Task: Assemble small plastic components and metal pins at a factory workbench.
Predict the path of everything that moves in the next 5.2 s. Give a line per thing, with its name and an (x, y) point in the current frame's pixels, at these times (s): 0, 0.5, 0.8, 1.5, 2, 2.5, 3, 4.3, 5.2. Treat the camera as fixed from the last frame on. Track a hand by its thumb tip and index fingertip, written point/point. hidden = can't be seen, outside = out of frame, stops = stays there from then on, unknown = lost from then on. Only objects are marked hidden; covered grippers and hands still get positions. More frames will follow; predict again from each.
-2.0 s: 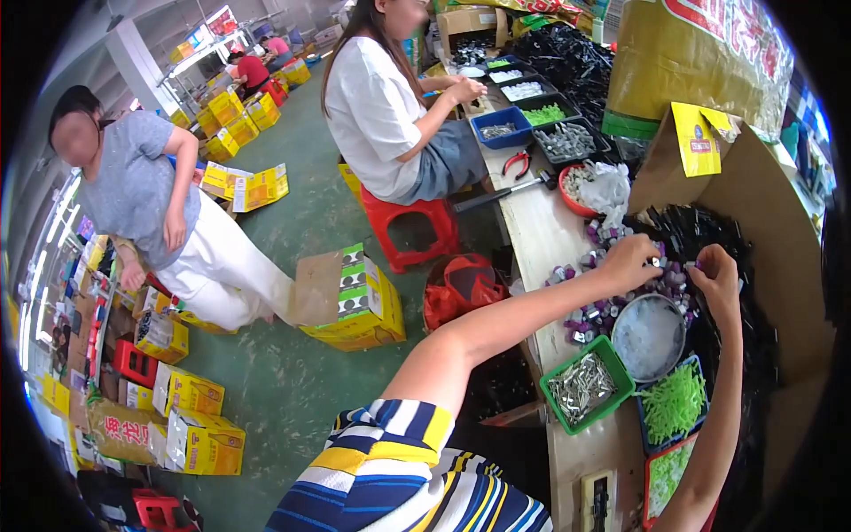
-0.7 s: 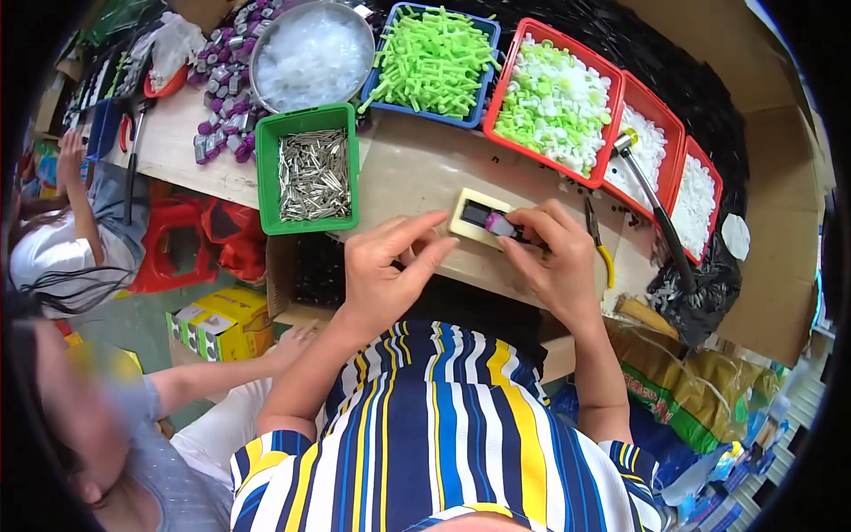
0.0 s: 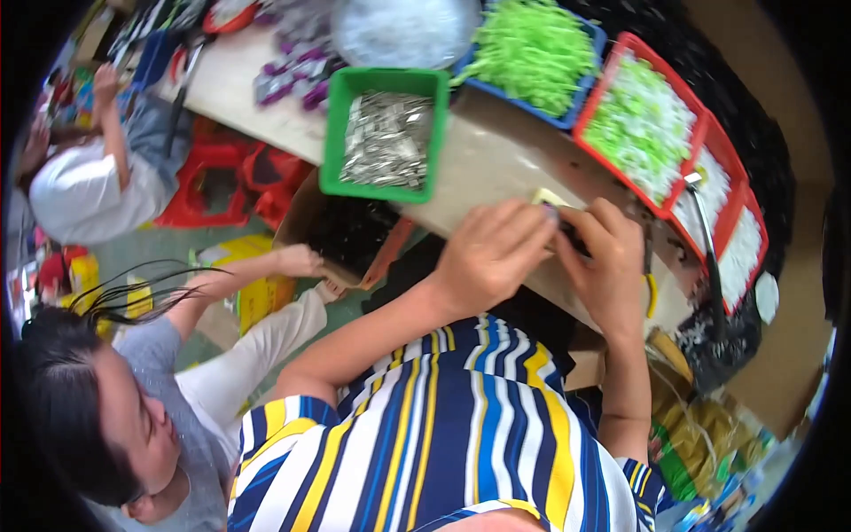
small silver motor with purple cap: (551, 213) (552, 209) (552, 207) (554, 203) (582, 182) (597, 155) hidden (585, 178) (582, 185)
open cardboard box of black parts: (346, 233) (346, 233) (346, 233) (346, 233) (346, 233) (354, 210) (354, 212) (362, 202) (361, 211)
left hand: (536, 253)/(546, 222) (545, 247)/(553, 211) (551, 248)/(558, 214) (547, 269)/(550, 239) (356, 295)/(357, 286) (400, 262)/(385, 249) (388, 266)/(385, 258) (360, 261)/(375, 246) (352, 280)/(386, 268)
right hand: (562, 233)/(568, 216) (567, 231)/(567, 204) (582, 226)/(573, 200) (600, 218)/(584, 184) (597, 189)/(593, 171) (610, 165)/(608, 147) (610, 157)/(611, 139) (600, 189)/(599, 171) (596, 193)/(594, 171)

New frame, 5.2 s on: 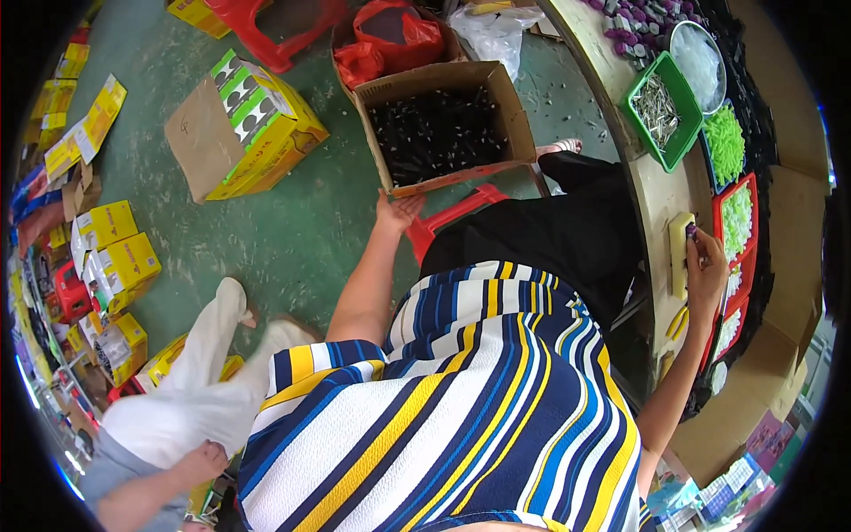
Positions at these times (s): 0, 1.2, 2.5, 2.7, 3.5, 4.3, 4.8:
open cardboard box of black parts: (443, 128) (475, 131) (582, 157) stops
left hand: (374, 187)/(412, 195) (453, 183)/(454, 188) (645, 242)/(676, 229) (651, 245)/(683, 230) (641, 110)/(644, 105) (678, 133)/(686, 129) (705, 229)/(707, 223)
right hand: (692, 241)/(696, 228) (680, 248)/(688, 240) (720, 229)/(724, 224) (724, 212)/(725, 209) (737, 236)/(741, 235) (709, 246)/(715, 243) (701, 250)/(698, 247)

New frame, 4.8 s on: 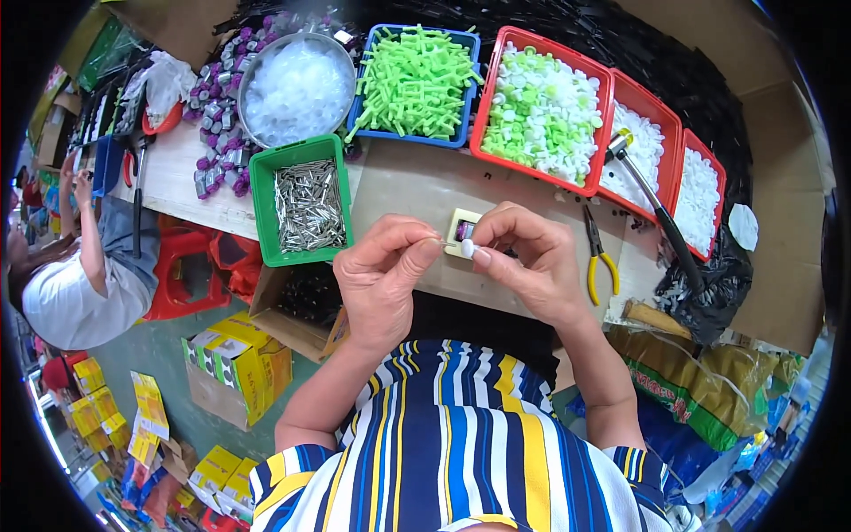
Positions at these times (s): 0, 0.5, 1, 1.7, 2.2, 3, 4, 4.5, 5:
white plastic gear: (467, 249) (458, 250) (471, 251) (480, 264) (488, 263) (489, 244) stops
thin metal pin: (449, 243) (445, 245) (461, 248) (475, 253) (485, 255) hidden hidden hidden hidden
left hand: (435, 245)/(433, 235) (440, 248)/(434, 237) (456, 255)/(451, 244) (465, 249)/(473, 241) (489, 284)/(485, 243) (484, 276)/(492, 258) (489, 270)/(493, 250) (485, 268)/(487, 250) (468, 271)/(474, 251)
right hand: (472, 255)/(474, 246) (464, 257)/(464, 247) (475, 255)/(474, 245) (484, 265)/(487, 255) (493, 266)/(497, 254) (509, 246)/(510, 235) (512, 248)/(513, 237) (505, 247)/(514, 240) (645, 198)/(646, 190)

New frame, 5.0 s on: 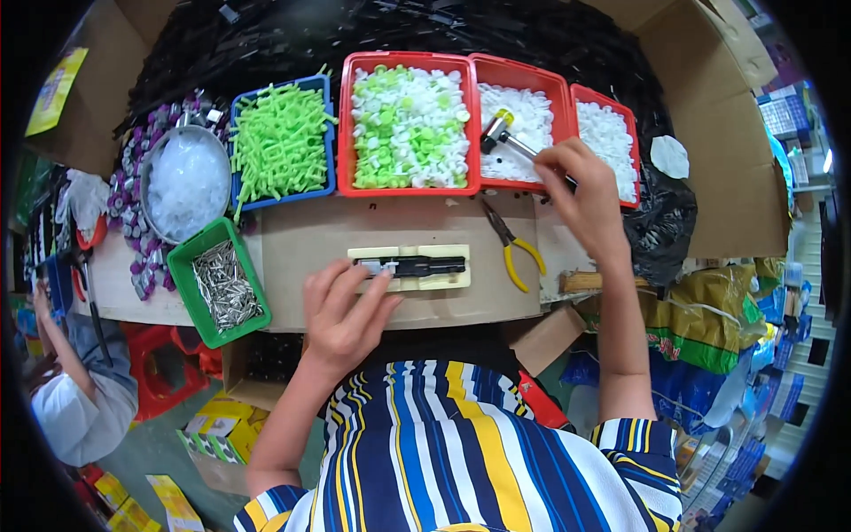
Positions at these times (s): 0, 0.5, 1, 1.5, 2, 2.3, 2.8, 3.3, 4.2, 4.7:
small white plastic gear: hidden hidden hidden (410, 231) (370, 273) (372, 275) (392, 292) (397, 297) (406, 268) (404, 267)
thin metal pin: hidden hidden hidden hidden (369, 287) (373, 287) (399, 297) (404, 300) hidden hidden
left hand: (383, 298)/(379, 280) (226, 292)/(217, 281) (231, 281)/(224, 277) (223, 275)/(219, 270) (365, 301)/(359, 304) (370, 300)/(364, 303) (395, 307)/(380, 292) (404, 309)/(397, 271) (400, 301)/(403, 282) (400, 296)/(406, 279)
right hand: (543, 170)/(541, 161) (546, 123)/(540, 117) (537, 132)/(540, 127) (429, 230)/(429, 222) (382, 275)/(386, 266) (388, 279)/(390, 269) (414, 292)/(408, 286) (422, 294)/(413, 290) (422, 272)/(417, 263) (427, 272)/(418, 256)

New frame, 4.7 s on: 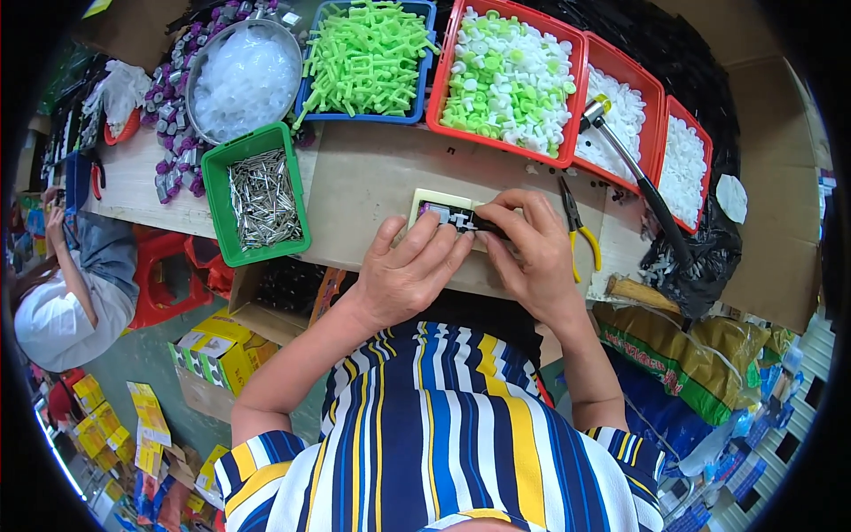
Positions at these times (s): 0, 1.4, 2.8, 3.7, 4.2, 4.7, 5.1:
white plastic cam gear: hidden hidden (532, 249) (530, 242) (517, 254) (513, 247) (511, 246)
thin metal pin: hidden hidden (516, 255) (514, 249) (506, 255) stops
left hand: (450, 256)/(462, 239) (250, 185)/(244, 177) (501, 261)/(510, 247) (499, 257)/(504, 245) (498, 257)/(503, 223) (494, 255)/(505, 220) (497, 261)/(503, 224)
right hand: (487, 238)/(485, 218) (674, 166)/(676, 156) (534, 246)/(524, 237) (531, 242)/(521, 231) (515, 254)/(512, 244) (510, 262)/(512, 248) (509, 259)/(516, 246)

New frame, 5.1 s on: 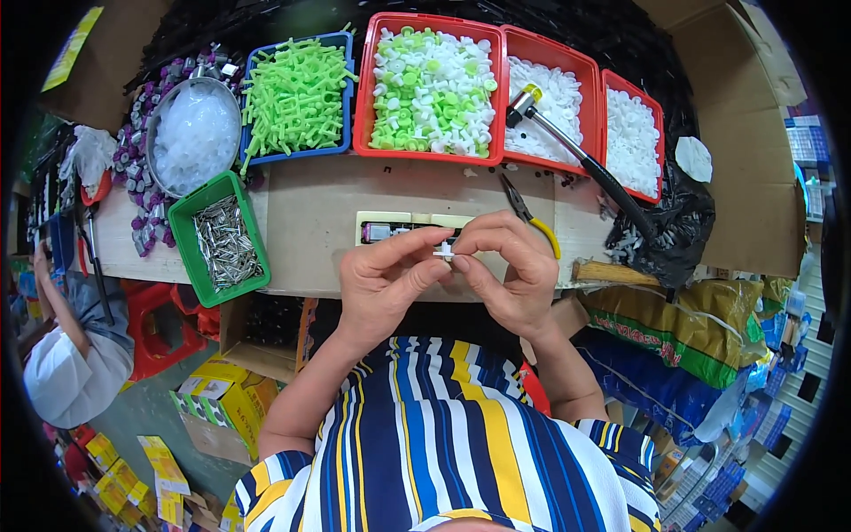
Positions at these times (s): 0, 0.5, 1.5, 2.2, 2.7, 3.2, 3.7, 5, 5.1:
white plastic cam gear: (444, 250) (437, 253) (418, 237) (421, 235) stops
translucent plastic piece: hidden hidden hidden hidden hidden hidden hidden (224, 76) (193, 90)
left hand: (443, 266)/(445, 230) (446, 272)/(441, 234) (421, 271)/(420, 251) (416, 268)/(420, 248) (402, 278)/(416, 247) (399, 274)/(410, 252) (324, 138)/(328, 109) (221, 80)/(220, 72) (197, 95)/(195, 82)
right hand: (455, 262)/(459, 249) (449, 264)/(451, 251) (438, 245)/(436, 234) (444, 246)/(437, 228) (446, 252)/(435, 232) (599, 226)/(598, 205) (584, 224)/(587, 204) (560, 214)/(559, 193) (557, 213)/(556, 193)

